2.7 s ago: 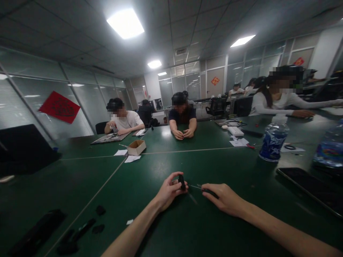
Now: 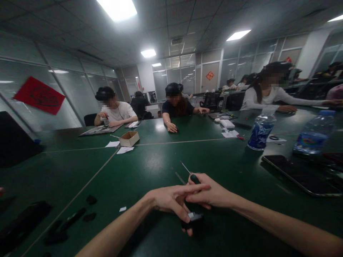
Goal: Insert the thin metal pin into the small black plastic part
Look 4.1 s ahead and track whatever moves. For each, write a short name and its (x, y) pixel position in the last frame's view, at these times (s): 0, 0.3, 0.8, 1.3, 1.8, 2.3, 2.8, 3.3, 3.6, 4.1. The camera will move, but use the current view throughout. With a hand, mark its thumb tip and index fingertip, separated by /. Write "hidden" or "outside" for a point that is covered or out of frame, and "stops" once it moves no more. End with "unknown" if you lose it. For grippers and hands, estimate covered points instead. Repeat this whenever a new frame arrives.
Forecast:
small black plastic part: (193, 221) (192, 219) (183, 180) (174, 171) stops
thin metal pin tool with black handle: (193, 178) (193, 179) (203, 167) (197, 179) stops
left hand: (189, 224)/(210, 186) (187, 220)/(206, 186) (181, 181)/(185, 163) (175, 174)/(174, 162) (176, 175)/(175, 163) (179, 177)/(178, 164) (176, 175)/(176, 163) (178, 176)/(178, 164) stops
right hand: (186, 199)/(193, 191) (187, 200)/(190, 192) (195, 171)/(198, 172) (196, 181)/(194, 179) (195, 181)/(190, 179) stops

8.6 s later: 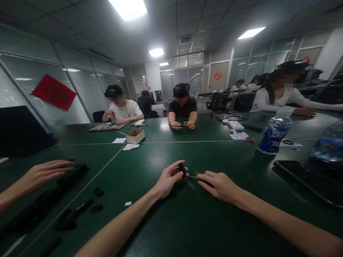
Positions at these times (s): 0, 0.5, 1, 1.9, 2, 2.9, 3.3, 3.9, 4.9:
left hand: (184, 173)/(184, 162) (186, 175)/(187, 165) (185, 174)/(187, 170) (184, 171)/(184, 169) (183, 171)/(184, 169) (184, 170)/(184, 168) (183, 170)/(183, 168) (183, 170)/(183, 167) (183, 175)/(180, 158)

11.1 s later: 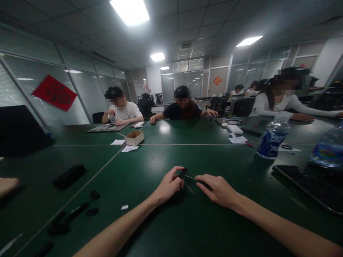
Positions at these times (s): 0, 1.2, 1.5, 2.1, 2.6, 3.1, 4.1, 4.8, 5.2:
left hand: (182, 180)/(185, 170) (183, 176)/(187, 172) (182, 175)/(186, 174) (181, 173)/(185, 172) (185, 176)/(189, 175) (183, 175)/(187, 174) (183, 175)/(186, 172) (182, 171)/(184, 170) (185, 176)/(187, 171)

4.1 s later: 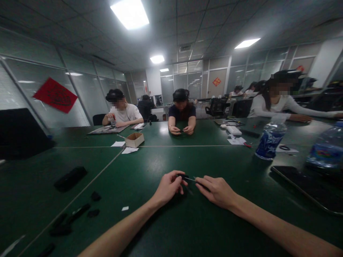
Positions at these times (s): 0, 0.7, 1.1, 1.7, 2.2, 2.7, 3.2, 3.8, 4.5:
thin metal pin tool with black handle: (199, 183) (199, 182) (200, 183) (200, 184) (199, 184) (200, 185) (199, 186) (203, 172) (223, 161)
left hand: (183, 176)/(186, 174) (181, 172)/(184, 171) (184, 177)/(187, 173) (182, 177)/(180, 166) (182, 177)/(182, 169) (182, 178)/(181, 169) (183, 178)/(184, 175) (185, 176)/(185, 174) unknown
right hand: (198, 185)/(194, 181) (199, 185)/(195, 180) (199, 185)/(195, 182) (199, 186)/(195, 183) (199, 186)/(195, 184) (199, 188)/(194, 185) (199, 188)/(193, 185) (201, 174)/(197, 173) (220, 158)/(218, 159)

